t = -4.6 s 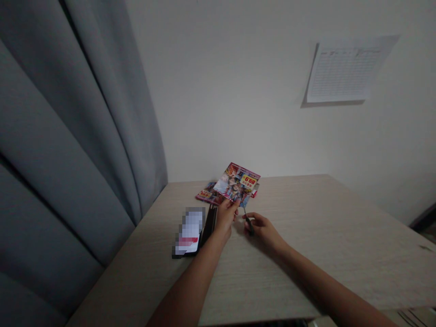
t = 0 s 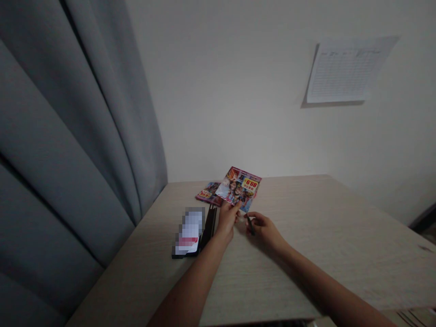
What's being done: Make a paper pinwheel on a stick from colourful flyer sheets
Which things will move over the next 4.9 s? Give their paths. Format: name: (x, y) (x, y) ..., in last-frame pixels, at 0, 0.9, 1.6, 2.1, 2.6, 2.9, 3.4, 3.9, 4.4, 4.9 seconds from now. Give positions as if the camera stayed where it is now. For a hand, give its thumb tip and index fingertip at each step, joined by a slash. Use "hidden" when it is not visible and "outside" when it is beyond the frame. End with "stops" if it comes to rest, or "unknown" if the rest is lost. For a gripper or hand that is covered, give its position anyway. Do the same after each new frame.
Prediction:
colourful square flyer sheet: (239, 188) (238, 188) (239, 190) (238, 190) (238, 191) (234, 188) (237, 191) (243, 209) (247, 207) (255, 196)
black-handled scissors: (249, 219) (248, 218) (249, 217) (249, 217) (248, 218) (247, 221) (259, 216) (264, 204) (265, 205) (273, 199)
left hand: (243, 201)/(239, 204) (242, 200)/(237, 205) (242, 201)/(237, 205) (242, 201)/(237, 204) (242, 201)/(237, 205) (238, 199)/(234, 205) (238, 200)/(233, 205) (244, 213)/(240, 214) (243, 208)/(238, 212) (242, 208)/(238, 209)
right hand: (251, 227)/(244, 219) (247, 224)/(244, 218) (249, 227)/(245, 219) (248, 227)/(245, 220) (246, 226)/(244, 219) (244, 229)/(243, 222) (257, 221)/(252, 212) (265, 211)/(262, 201) (265, 213)/(262, 203) (268, 206)/(270, 197)

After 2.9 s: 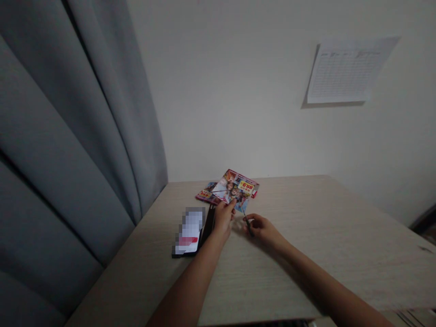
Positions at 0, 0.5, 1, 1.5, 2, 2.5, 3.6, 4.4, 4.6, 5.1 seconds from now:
colourful square flyer sheet: (234, 188) (237, 191) (243, 209) (247, 207) (255, 196) (252, 197) (245, 191) (230, 184) stops
black-handled scissors: (247, 221) (259, 216) (264, 204) (265, 206) (273, 199) (270, 201) (267, 203) (255, 215) (253, 216) (251, 218)
left hand: (238, 199)/(234, 205) (238, 200)/(233, 205) (244, 213)/(239, 214) (242, 208)/(238, 212) (242, 208)/(238, 209) (251, 212)/(250, 213) (246, 209)/(245, 205) (235, 200)/(233, 201) stops
right hand: (243, 229)/(243, 222) (257, 221)/(252, 212) (264, 212)/(262, 202) (265, 214)/(261, 203) (267, 206)/(270, 197) (263, 206)/(267, 200) (262, 208)/(264, 202) (252, 218)/(249, 218) (251, 222)/(247, 219) (250, 226)/(246, 221)

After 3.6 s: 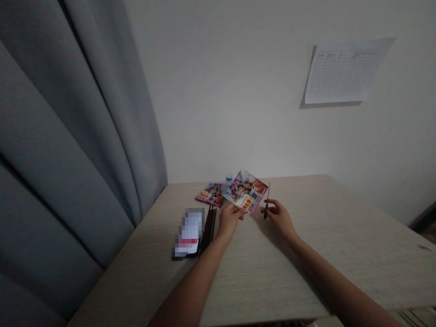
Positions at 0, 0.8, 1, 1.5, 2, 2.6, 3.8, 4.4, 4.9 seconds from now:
colourful square flyer sheet: (245, 192) (230, 185) (228, 185) (229, 184) (228, 184) (229, 184) (230, 183) stops
black-handled scissors: (267, 203) (255, 216) (254, 217) (252, 219) stops
left hand: (247, 209)/(245, 206) (235, 201)/(233, 202) stops
right hand: (262, 208)/(264, 203) (252, 219)/(250, 218) (251, 222)/(248, 220) (250, 227)/(246, 222) stops

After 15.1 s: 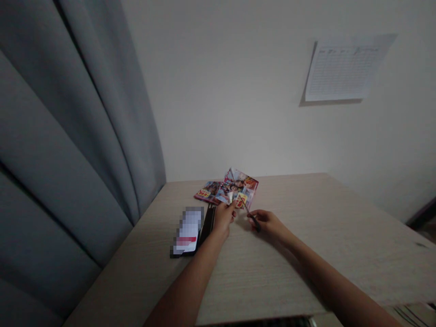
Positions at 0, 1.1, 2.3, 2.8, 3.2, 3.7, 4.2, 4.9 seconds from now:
colourful square flyer sheet: (238, 189) (247, 200) (250, 195) (249, 195) (248, 195) (247, 195) (243, 192) (232, 187)
black-handled scissors: (251, 215) (267, 200) (269, 201) (265, 204) (263, 205) (261, 206) (259, 206) (255, 212)
left hand: (239, 200)/(235, 206) (241, 209)/(236, 212) (242, 205)/(240, 207) (239, 200)/(237, 203) (249, 209)/(248, 209) (248, 208)/(247, 206) (249, 209)/(246, 205) (240, 201)/(237, 201)
right hand: (247, 221)/(246, 218) (268, 206)/(267, 197) (263, 205)/(266, 200) (258, 208)/(262, 204) (256, 209)/(261, 204) (254, 212)/(258, 206) (255, 213)/(256, 208) (252, 215)/(249, 214)

